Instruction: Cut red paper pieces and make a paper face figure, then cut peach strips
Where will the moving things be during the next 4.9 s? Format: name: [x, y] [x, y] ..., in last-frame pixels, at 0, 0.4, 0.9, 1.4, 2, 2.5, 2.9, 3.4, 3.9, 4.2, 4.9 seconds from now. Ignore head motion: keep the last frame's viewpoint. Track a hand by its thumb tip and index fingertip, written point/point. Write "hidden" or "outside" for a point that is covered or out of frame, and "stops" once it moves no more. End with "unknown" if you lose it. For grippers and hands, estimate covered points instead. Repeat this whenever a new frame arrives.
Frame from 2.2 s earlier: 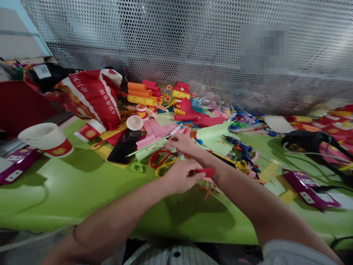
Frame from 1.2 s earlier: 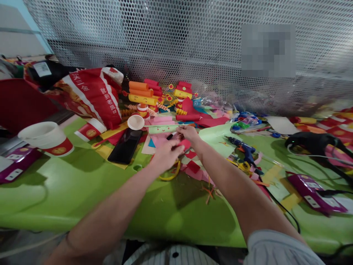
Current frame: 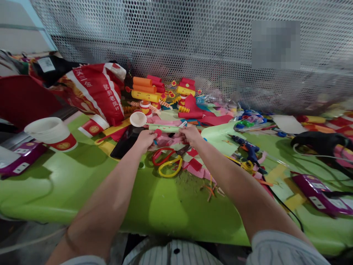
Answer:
green and pink rolled paper face figure: [164, 127] [156, 128] [149, 129] [159, 126] [150, 126] [148, 127] [146, 126] [151, 119] [153, 118] [153, 118] [156, 120]
blue hot glue gun: [248, 146] [248, 146] [248, 146] [248, 146] [248, 146] [249, 144] [250, 143] [266, 133] [253, 134] [237, 134] [222, 145]
red paper circle: [158, 132] [168, 133] hidden hidden hidden hidden hidden hidden hidden hidden hidden
left hand: [158, 135]/[158, 138] [168, 136]/[168, 140] [169, 133]/[172, 133] [198, 136]/[198, 139] [175, 125]/[171, 130] [174, 131]/[171, 134] [169, 131]/[170, 131] [176, 122]/[174, 123] [180, 121]/[180, 120] [183, 121]/[182, 122] [186, 123]/[186, 126]
right hand: [178, 131]/[180, 131] [170, 134]/[173, 133] [193, 133]/[198, 135] [202, 137]/[208, 140] [245, 142]/[244, 143] [246, 148]/[252, 152] [249, 150]/[250, 150] [265, 141]/[267, 141] [244, 138]/[237, 138] [227, 142]/[220, 148] [213, 151]/[213, 156]

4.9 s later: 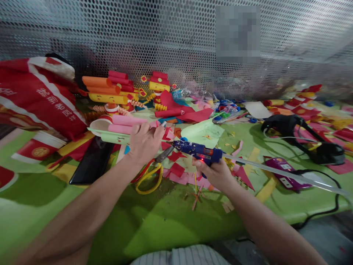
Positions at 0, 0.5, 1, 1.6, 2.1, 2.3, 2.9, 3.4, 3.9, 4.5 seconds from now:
green and pink rolled paper face figure: [122, 132] [123, 133] [123, 134] [123, 134] [122, 134] [123, 134] [123, 135] [128, 135] [137, 137] [133, 137]
blue hot glue gun: [201, 152] [200, 153] [199, 153] [200, 153] [202, 151] [199, 153] [235, 131] [224, 139] [228, 142] [228, 142]
left hand: [159, 131]/[161, 132] [159, 131]/[160, 132] [158, 131]/[161, 134] [157, 130]/[160, 134] [159, 128]/[159, 131] [159, 128]/[159, 131] [157, 126]/[157, 128] [164, 130]/[162, 134] [173, 139]/[171, 142] [171, 138]/[168, 141]
right hand: [192, 161]/[194, 164] [191, 162]/[191, 164] [189, 162]/[193, 166] [191, 161]/[192, 165] [193, 159]/[193, 163] [189, 161]/[190, 164] [226, 132]/[224, 141] [225, 136]/[232, 150] [179, 142]/[181, 144] [179, 152]/[187, 154]

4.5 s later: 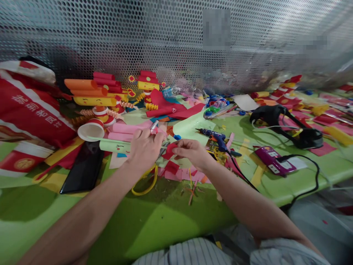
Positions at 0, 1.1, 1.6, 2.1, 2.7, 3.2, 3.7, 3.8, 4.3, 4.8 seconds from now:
green and pink rolled paper face figure: [124, 140] [125, 141] [125, 142] [126, 143] [126, 143] [126, 143] [126, 143] [126, 143] [124, 149] [130, 146]
red paper circle: [172, 148] [170, 149] [170, 149] [171, 149] [172, 149] [170, 149] [170, 149] [170, 149] [166, 139] [177, 149]
left hand: [163, 137]/[160, 140] [162, 138]/[164, 139] [159, 139]/[163, 141] [161, 139]/[163, 141] [161, 139]/[163, 142] [162, 139]/[163, 141] [160, 139]/[162, 142] [161, 139]/[162, 141] [156, 130]/[156, 133] [170, 137]/[168, 139]
right hand: [171, 151]/[179, 152] [169, 151]/[175, 149] [169, 151]/[171, 142] [169, 151]/[172, 141] [169, 152]/[172, 141] [168, 152]/[170, 141] [167, 151]/[169, 141] [167, 149]/[170, 141] [159, 162]/[162, 154] [155, 170]/[154, 164]

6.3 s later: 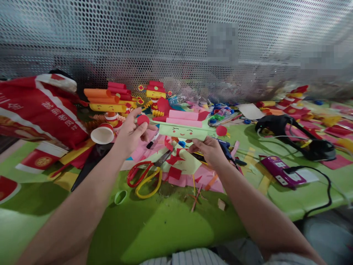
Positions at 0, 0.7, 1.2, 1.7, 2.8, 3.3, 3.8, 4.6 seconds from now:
green and pink rolled paper face figure: [184, 127] [182, 128] [182, 129] [182, 129] [184, 125] [164, 117] [158, 117] hidden
blue hot glue gun: [224, 147] [224, 147] [224, 147] [224, 147] [224, 147] [223, 146] [222, 145] [239, 118]
red paper circle: [221, 130] [220, 131] [219, 132] [219, 131] [217, 126] [190, 108] [182, 109] hidden
red paper circle: [143, 121] [150, 125] [149, 123] [148, 122] [163, 134] [161, 133] [159, 135] hidden
left hand: [150, 124]/[147, 116] [155, 126]/[153, 135] [152, 123]/[151, 132] [149, 123]/[148, 129] [163, 137]/[163, 141] [162, 134]/[158, 145] [160, 137]/[156, 144] unknown
right hand: [192, 140]/[189, 139] [192, 142]/[188, 144] [191, 143]/[187, 143] [191, 142]/[188, 143] [199, 133]/[200, 137] [207, 128]/[207, 132] [216, 146]/[229, 154] [225, 128]/[229, 130]

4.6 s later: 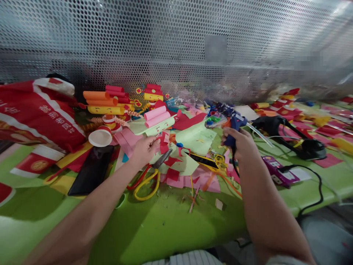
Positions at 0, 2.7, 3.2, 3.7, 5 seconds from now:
blue hot glue gun: [233, 120] [186, 148] [185, 148] [187, 147] [213, 140]
right hand: [221, 130]/[225, 131] [178, 159]/[176, 158] [178, 159]/[177, 158] [178, 159]/[179, 159] [212, 128]/[210, 133]

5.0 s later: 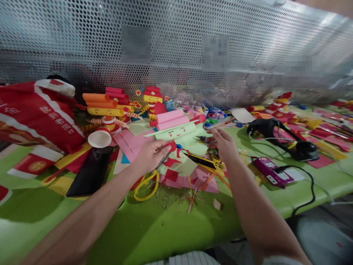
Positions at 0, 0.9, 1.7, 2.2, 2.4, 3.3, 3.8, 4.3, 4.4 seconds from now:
green and pink rolled paper face figure: [174, 127] [188, 128] [186, 129] [186, 129] [185, 130] [184, 130] stops
red paper circle: [202, 118] [219, 127] [220, 128] [219, 129] [219, 129] stops
red paper circle: [171, 146] [172, 142] [155, 130] [155, 131] [155, 131] [153, 131] stops
left hand: [170, 147]/[166, 156] [172, 145]/[173, 150] [159, 130]/[157, 137] [159, 132]/[155, 134] [159, 132]/[156, 133] [156, 131]/[155, 132] stops
right hand: [210, 130]/[208, 134] [201, 136]/[205, 137] [200, 138]/[203, 140] [199, 138]/[203, 140] [199, 138]/[204, 140] [197, 139]/[202, 141] stops

